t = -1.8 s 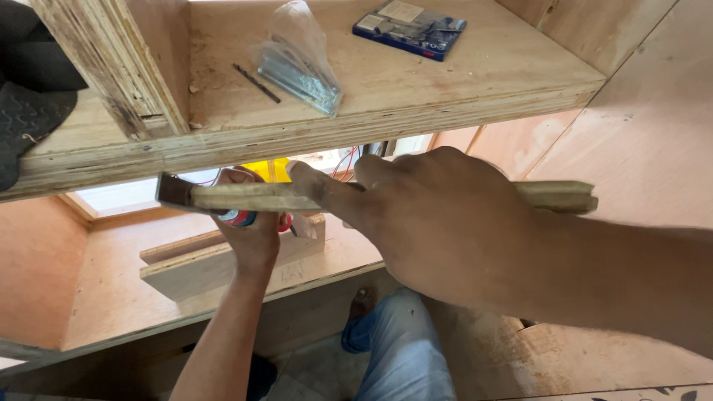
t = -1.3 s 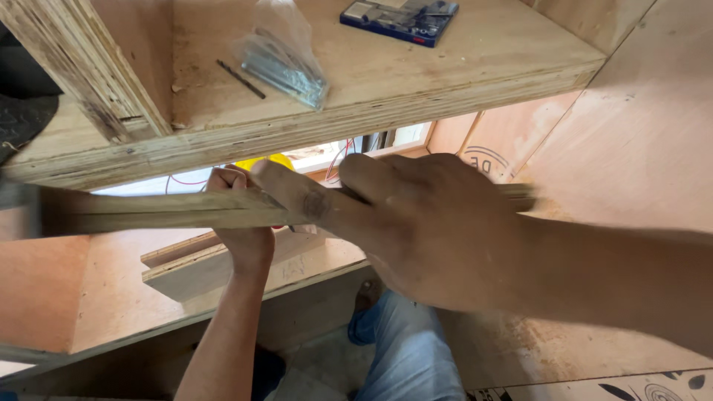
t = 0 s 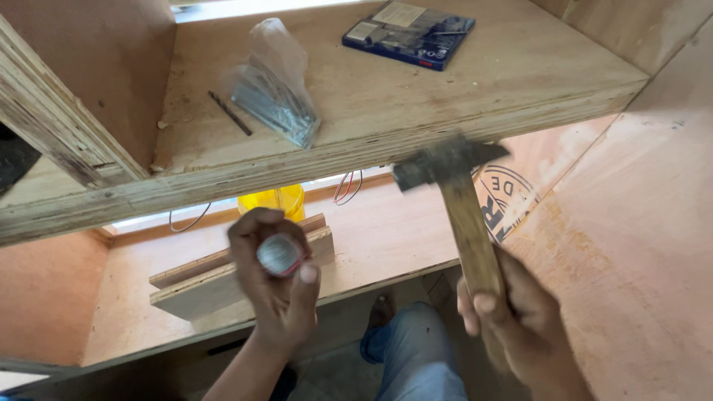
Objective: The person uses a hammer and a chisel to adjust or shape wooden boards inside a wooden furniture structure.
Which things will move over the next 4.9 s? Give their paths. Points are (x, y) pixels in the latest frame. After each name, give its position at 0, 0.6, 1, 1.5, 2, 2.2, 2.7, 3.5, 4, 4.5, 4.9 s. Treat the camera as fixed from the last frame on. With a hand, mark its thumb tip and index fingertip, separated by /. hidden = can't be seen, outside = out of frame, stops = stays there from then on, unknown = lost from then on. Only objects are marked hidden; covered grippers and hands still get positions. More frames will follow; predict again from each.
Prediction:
wooden-handled hammer: (468, 228) (482, 322) (481, 315) (541, 278) (572, 226) (518, 247) (502, 256) (497, 302) (491, 301) (577, 255) (532, 207)
chisel with red and blue handle: (285, 256) (387, 271) (379, 241) (370, 228) (366, 222) (364, 222) (363, 219) (365, 244) (349, 232) (347, 209) (346, 209)
left hand: (309, 258)/(278, 220) (429, 274)/(438, 260) (418, 242)/(429, 220) (412, 224)/(411, 198) (406, 210)/(403, 189) (404, 213)/(401, 190) (398, 208)/(396, 190) (409, 252)/(403, 232) (388, 222)/(379, 208) (379, 187)/(372, 163) (381, 186)/(373, 159)
right hand: (479, 292)/(466, 248) (487, 363)/(478, 329) (486, 360)/(476, 328) (523, 336)/(519, 317) (555, 286)/(570, 230) (520, 304)/(521, 238) (505, 308)/(510, 245) (490, 347)/(506, 299) (486, 345)/(501, 296) (544, 306)/(566, 264) (529, 271)/(533, 202)

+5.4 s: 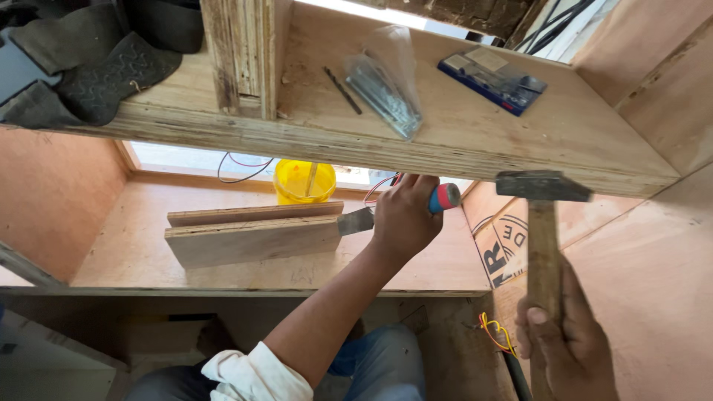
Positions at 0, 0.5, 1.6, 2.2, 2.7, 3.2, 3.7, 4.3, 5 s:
wooden-handled hammer: (544, 263) (511, 289) (427, 349) (423, 351) (422, 352) (426, 353) (425, 350) (427, 350) (433, 362)
chisel with red and blue handle: (398, 211) (389, 209) (262, 256) (302, 260) (306, 254) (329, 228) (344, 227) (347, 221) (433, 274)
left hand: (435, 198)/(434, 184) (426, 200)/(425, 183) (306, 246)/(312, 237) (351, 243)/(348, 233) (357, 239)/(348, 228) (372, 222)/(355, 217) (371, 226)/(347, 194) (383, 216)/(362, 205) (482, 293)/(499, 283)
right hand: (532, 314)/(547, 256) (499, 330)/(503, 289) (423, 388)/(428, 357) (418, 391)/(425, 360) (417, 393)/(423, 362) (420, 394)/(428, 363) (420, 392)/(426, 360) (421, 391)/(428, 360) (427, 394)/(435, 364)

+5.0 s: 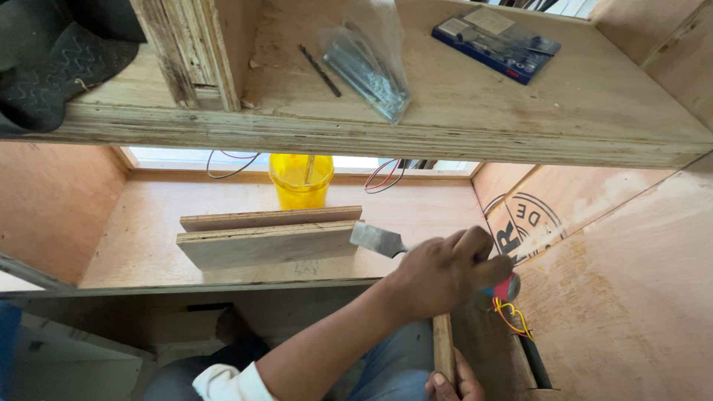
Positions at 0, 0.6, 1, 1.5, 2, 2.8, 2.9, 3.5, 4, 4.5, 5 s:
wooden-handled hammer: (443, 342) (445, 337) (472, 329) (656, 336) (650, 313) (584, 282) (594, 292) (490, 291) (437, 291) (486, 317) (474, 305)
chisel with red and blue handle: (432, 260) (425, 242) (421, 236) (416, 222) (415, 224) (404, 222) (403, 222) (358, 199) (206, 236) (279, 208) (278, 206)
left hand: (486, 278)/(504, 267) (464, 247)/(483, 237) (464, 236)/(475, 224) (454, 221)/(462, 202) (453, 219)/(460, 206) (440, 221)/(448, 204) (437, 222)/(445, 204) (381, 207)/(364, 181) (248, 206)/(211, 202) (275, 182)/(244, 180) (275, 179)/(243, 179)
right hand: (438, 375)/(447, 344) (439, 378)/(447, 347) (466, 368)/(480, 328) (603, 363)/(623, 328) (586, 345)/(602, 323) (559, 332)/(570, 286) (560, 332)/(572, 297) unknown

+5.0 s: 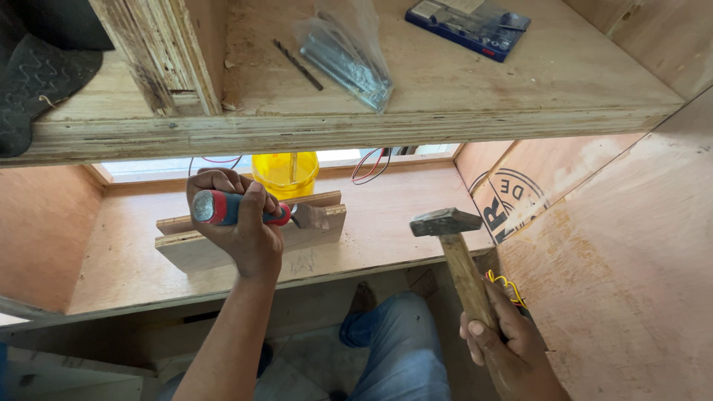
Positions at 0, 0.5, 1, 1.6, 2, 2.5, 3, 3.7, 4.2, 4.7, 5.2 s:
wooden-handled hammer: (468, 284) (448, 238) (289, 165) (238, 185) (323, 206) (402, 166) (481, 301) (468, 300) (482, 310) (477, 307) (474, 305)
chisel with red and blue handle: (265, 212) (276, 209) (274, 209) (277, 206) (287, 209) (285, 243) (243, 252) (296, 255) (413, 257) (406, 241) (403, 234)
left hand: (258, 185)/(226, 188) (272, 186)/(253, 186) (272, 183)/(258, 184) (279, 171)/(268, 174) (285, 172)/(269, 178) (294, 213)/(267, 216) (294, 219)/(298, 208) (356, 246)/(336, 218) (460, 279)/(494, 262) (451, 248)/(473, 231) (443, 242)/(463, 221)
right hand: (473, 323)/(473, 278) (472, 286)/(471, 213) (385, 221)/(315, 134) (389, 225)/(288, 146) (396, 231)/(298, 161) (462, 226)/(456, 147) (486, 338)/(490, 293) (471, 337)/(472, 302) (481, 341)/(481, 309) (478, 342)/(476, 310) (475, 341)/(473, 308)

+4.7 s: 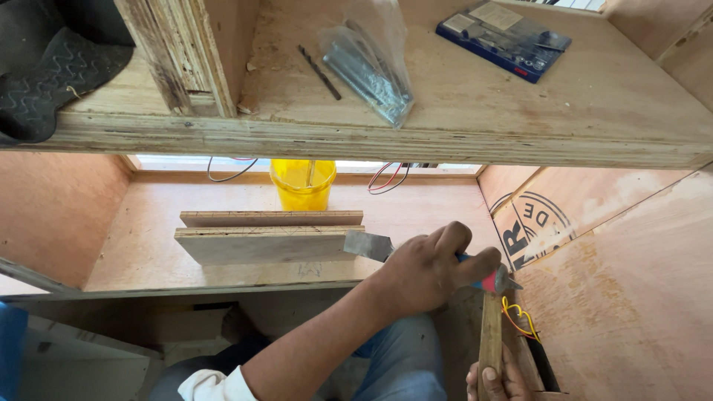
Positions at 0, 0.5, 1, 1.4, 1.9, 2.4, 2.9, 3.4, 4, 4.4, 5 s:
wooden-handled hammer: (490, 334) (487, 332) (561, 326) (603, 322) (570, 326) (547, 316) (533, 315) (517, 300) (436, 234) (398, 243) (475, 334)
chisel with red and blue handle: (421, 260) (418, 253) (414, 244) (412, 243) (399, 238) (296, 236) (291, 226) (295, 227) (304, 222) (296, 225) (327, 266)
left hand: (467, 272)/(493, 258) (459, 265)/(483, 247) (453, 254)/(465, 227) (451, 251)/(461, 226) (438, 243)/(435, 222) (316, 218)/(267, 207) (299, 213)/(254, 204) (308, 214)/(264, 202) (324, 210)/(295, 190) (317, 203)/(291, 195) (380, 281)/(363, 245)
right hand: (488, 372)/(489, 337) (485, 370)/(486, 335) (540, 370)/(539, 346) (563, 354)/(576, 310) (548, 362)/(544, 329) (533, 359)/(539, 321) (522, 356)/(529, 317) (514, 342)/(521, 294) (494, 300)/(485, 219) (456, 294)/(423, 222) (477, 373)/(476, 331)

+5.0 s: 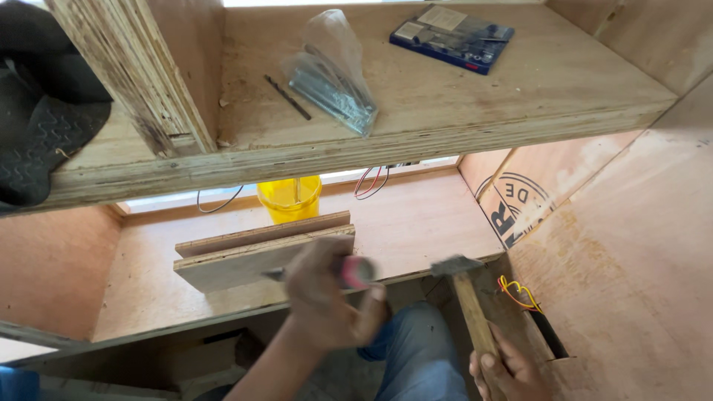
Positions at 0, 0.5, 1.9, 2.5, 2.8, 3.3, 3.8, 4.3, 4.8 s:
wooden-handled hammer: (475, 317) (483, 330) (609, 296) (527, 281) (516, 275) (547, 272) (547, 272) (545, 270) (573, 266)
chisel with red and blue handle: (320, 273) (401, 277) (391, 236) (382, 232) (383, 233) (379, 230) (374, 220) stops
left hand: (372, 279)/(350, 248) (462, 290)/(478, 276) (435, 230)/(437, 218) (421, 224)/(422, 213) (420, 225)/(420, 215) (422, 225)/(423, 213) (413, 213)/(413, 198) stops
right hand: (482, 355)/(475, 315) (485, 357)/(481, 320) (556, 342)/(545, 316) (539, 340)/(544, 295) (538, 335)/(539, 295) (538, 329)/(541, 279) (535, 328)/(538, 279) (534, 325)/(537, 279) (549, 323)/(547, 291)

